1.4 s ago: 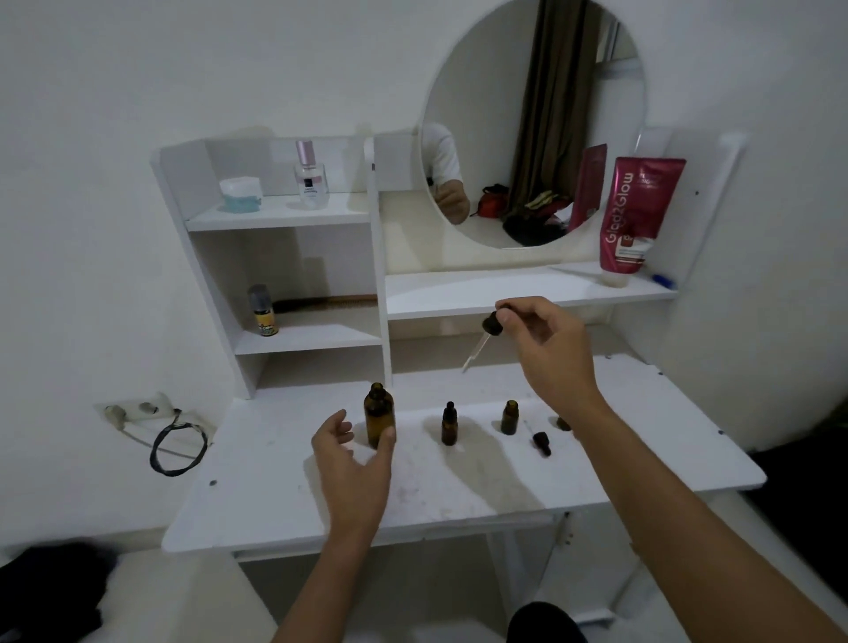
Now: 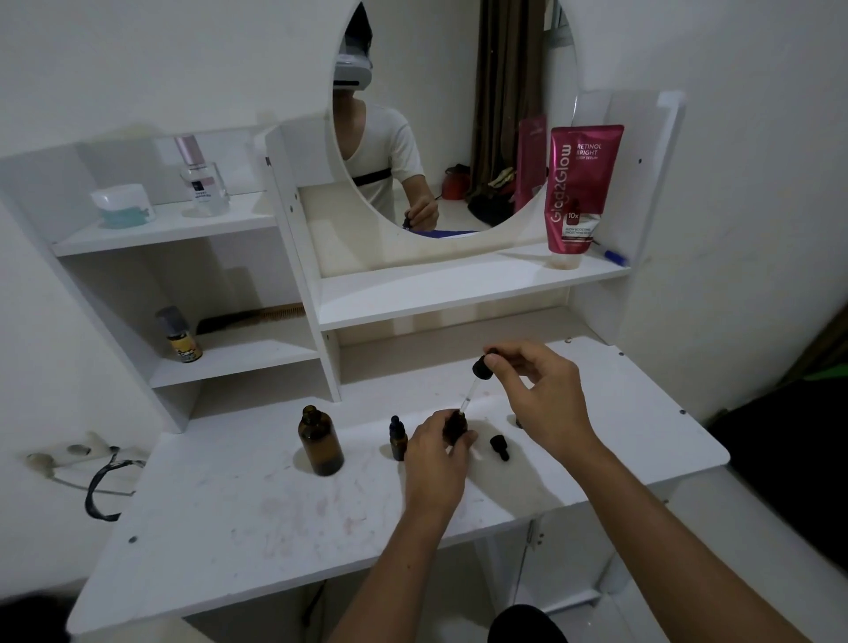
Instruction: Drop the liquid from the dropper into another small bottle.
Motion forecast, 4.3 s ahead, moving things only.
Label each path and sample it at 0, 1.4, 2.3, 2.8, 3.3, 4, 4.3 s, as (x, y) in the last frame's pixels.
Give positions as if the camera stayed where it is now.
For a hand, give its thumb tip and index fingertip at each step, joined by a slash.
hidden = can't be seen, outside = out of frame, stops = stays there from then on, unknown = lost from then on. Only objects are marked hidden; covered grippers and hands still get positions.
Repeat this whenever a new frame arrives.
large glass dropper with black cap: (481, 373) (466, 384) (329, 393) (314, 372) (310, 368) (311, 407) (311, 407)
small amber glass bottle: (454, 427) (454, 428) (446, 436) (440, 441) stops
left hand: (471, 429)/(464, 418) (475, 430)/(463, 416) (347, 495)/(334, 478) (340, 459)/(308, 437) (328, 460)/(310, 439) (326, 463)/(302, 441) (324, 471)/(292, 453)
right hand: (494, 359)/(489, 352) (471, 368)/(466, 365) (325, 381)/(321, 371) (310, 361)/(303, 354) (304, 353)/(300, 345) (322, 403)/(322, 374) (469, 425)/(466, 408)

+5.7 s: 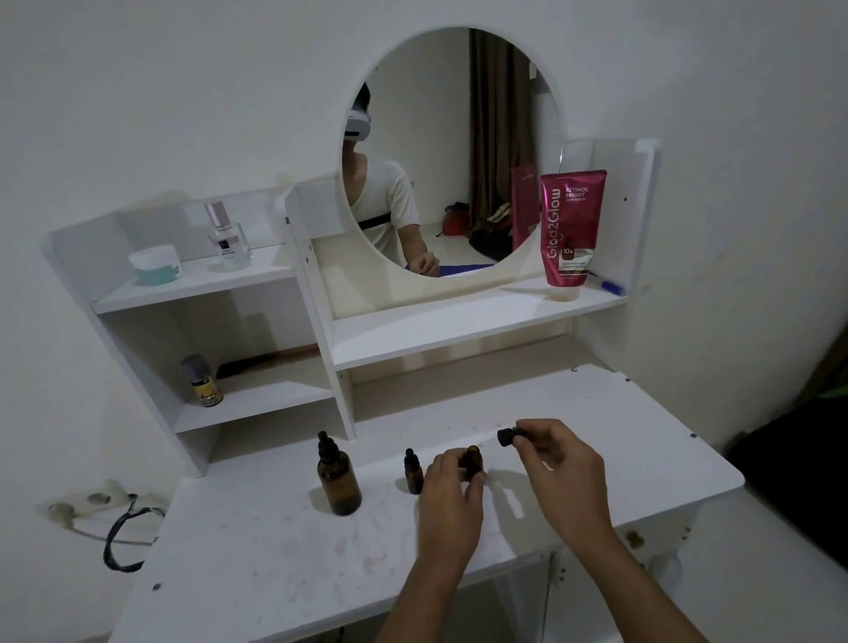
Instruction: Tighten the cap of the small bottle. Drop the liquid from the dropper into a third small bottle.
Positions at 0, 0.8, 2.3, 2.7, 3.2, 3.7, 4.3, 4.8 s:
small black dropper cap: (507, 436) (471, 442) stops
left hand: (482, 471)/(475, 453) (469, 471)/(474, 459) (471, 468)/(475, 458) (471, 468)/(472, 459) (470, 465)/(471, 461) (482, 475)/(466, 452) (364, 503)/(315, 484) (353, 491)/(331, 474)
right hand: (520, 443)/(518, 428) (466, 439)/(465, 434) (468, 437)/(462, 422) (464, 444)/(482, 452) (466, 446)/(464, 436) (463, 439)/(473, 416) (321, 449)/(328, 418) (315, 435)/(318, 438)

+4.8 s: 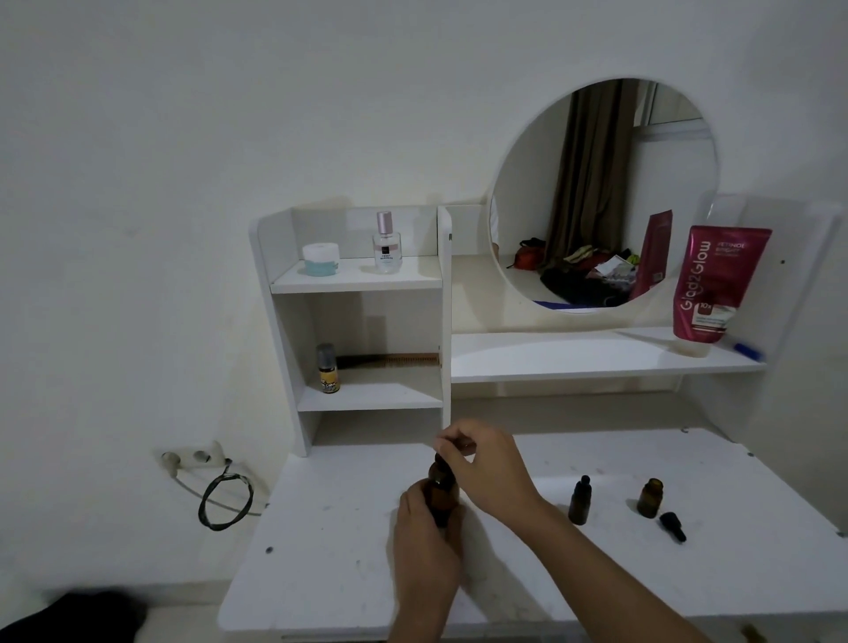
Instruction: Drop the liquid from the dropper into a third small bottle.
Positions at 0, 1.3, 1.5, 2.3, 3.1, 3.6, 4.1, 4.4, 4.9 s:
large glass dropper with black cap: (444, 455) (598, 410) (679, 425) (702, 440) (676, 465) (669, 468) (696, 447) (696, 435) (502, 448)
left hand: (455, 504)/(434, 482) (474, 533)/(437, 499) (586, 571)/(577, 540) (663, 502)/(650, 479) (651, 500)/(661, 488) (650, 499)/(660, 489) (657, 503)/(660, 489) (658, 525)/(638, 493) (449, 528)/(438, 511)
right hand: (437, 440)/(438, 444) (612, 386)/(611, 381) (694, 404)/(694, 397) (710, 424)/(711, 421) (676, 447)/(680, 457) (673, 459)/(671, 458) (704, 435)/(703, 433) (713, 423)/(710, 412) (515, 433)/(510, 424)

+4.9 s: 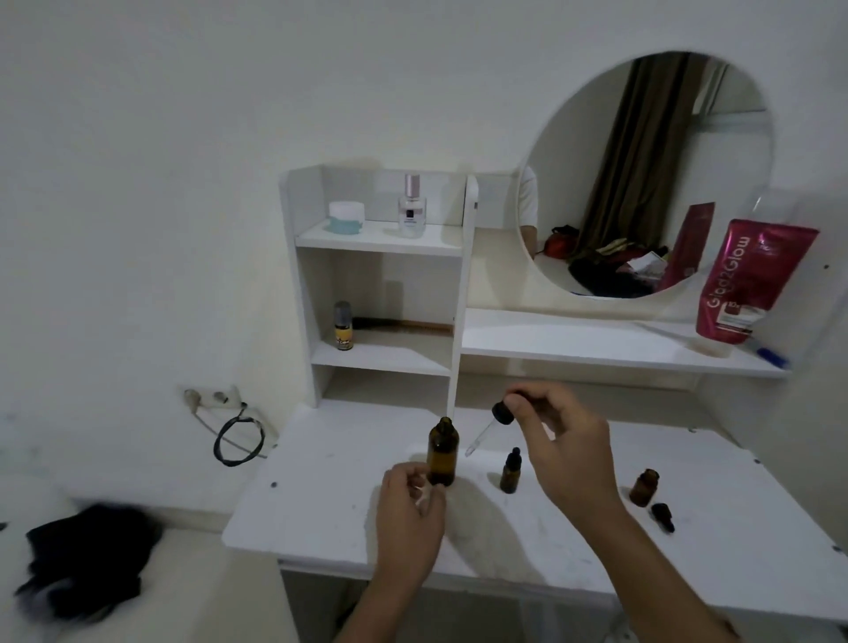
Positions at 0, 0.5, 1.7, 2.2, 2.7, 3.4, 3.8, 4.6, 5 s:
large glass dropper with black cap: (500, 416) (481, 396) (470, 383) (450, 405) (446, 424) (479, 366) (702, 418) (713, 445) (674, 461)
left hand: (441, 488)/(432, 470) (457, 466)/(435, 442) (455, 465)/(433, 442) (454, 467)/(432, 443) (456, 464)/(432, 440) (463, 469)/(425, 438) (528, 507)/(479, 478) (657, 502)/(631, 466) (646, 492)/(660, 486)
right hand: (514, 404)/(510, 394) (497, 383)/(493, 374) (483, 369)/(479, 362) (454, 391)/(451, 388) (445, 410)/(446, 418) (495, 348)/(491, 341) (726, 403)/(719, 396) (729, 434)/(723, 427) (674, 445)/(674, 452)

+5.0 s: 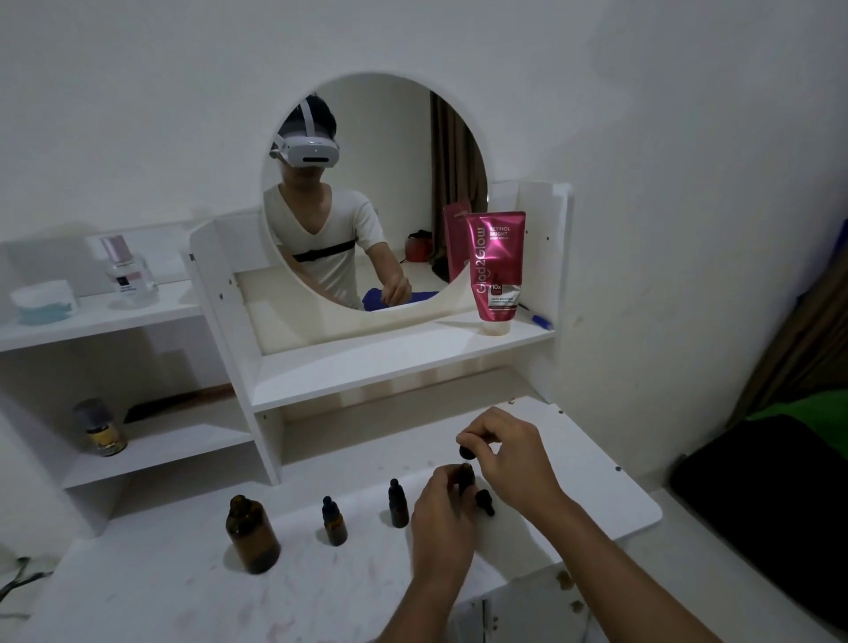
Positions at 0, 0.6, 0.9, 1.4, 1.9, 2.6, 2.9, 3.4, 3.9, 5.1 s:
large glass dropper with black cap: (468, 452) (465, 448) (461, 427) (308, 456) (238, 457) (236, 505) (226, 486) (346, 427) (488, 424) (467, 448)
left hand: (465, 486)/(473, 476) (463, 486)/(466, 470) (467, 504)/(452, 478) (322, 565)/(307, 554) (266, 538)/(236, 522) (267, 537)/(238, 522) (265, 538)/(237, 522) (266, 560)/(210, 550) (448, 545)/(422, 508) (463, 480)/(462, 464)
right hand: (466, 436)/(465, 444) (468, 432)/(463, 438) (466, 410)/(460, 410) (317, 435)/(315, 425) (249, 434)/(242, 427) (232, 487)/(234, 495) (226, 467)/(224, 465) (359, 407)/(356, 398) (499, 406)/(494, 401) (473, 434)/(468, 436)

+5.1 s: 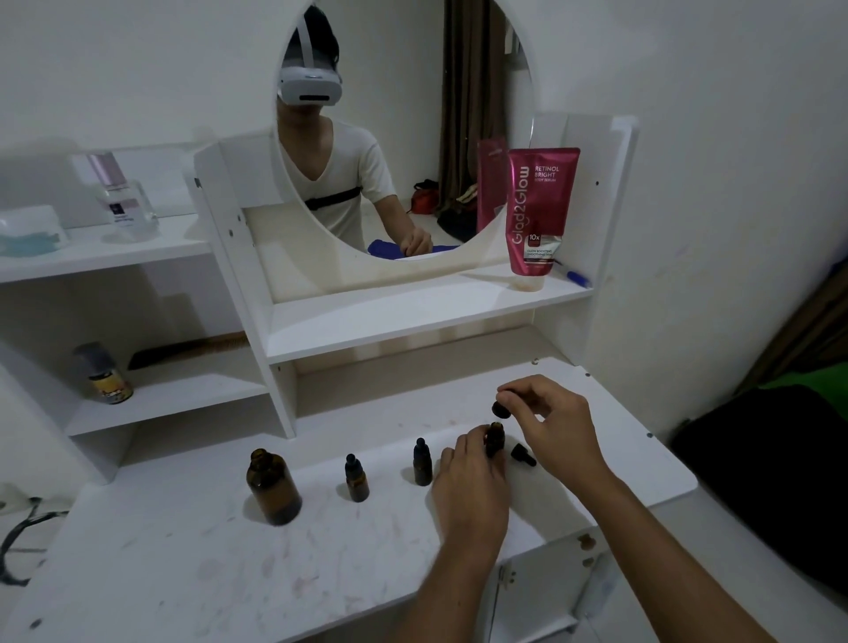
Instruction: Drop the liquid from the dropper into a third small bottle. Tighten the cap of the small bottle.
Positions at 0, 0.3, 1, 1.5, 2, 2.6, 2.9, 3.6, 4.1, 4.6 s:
large glass dropper with black cap: (501, 410) (498, 412) (501, 409) (402, 410) (286, 439) (247, 421) (257, 418) (264, 457) (256, 447) (256, 447)
left hand: (492, 441)/(489, 425) (488, 442)/(488, 431) (488, 449)/(475, 421) (422, 530)/(419, 502) (284, 525)/(223, 501) (290, 493)/(263, 472) (291, 492)/(263, 473) (289, 491)/(265, 472) (289, 498)/(249, 473) (352, 520)/(322, 507)
right hand: (507, 396)/(503, 398) (503, 397)/(498, 402) (503, 401)/(499, 395) (403, 410)/(401, 395) (285, 432)/(278, 422) (239, 415)/(235, 404) (254, 407)/(248, 398) (246, 449)/(245, 434) (310, 439)/(313, 415) (519, 455)/(523, 440)

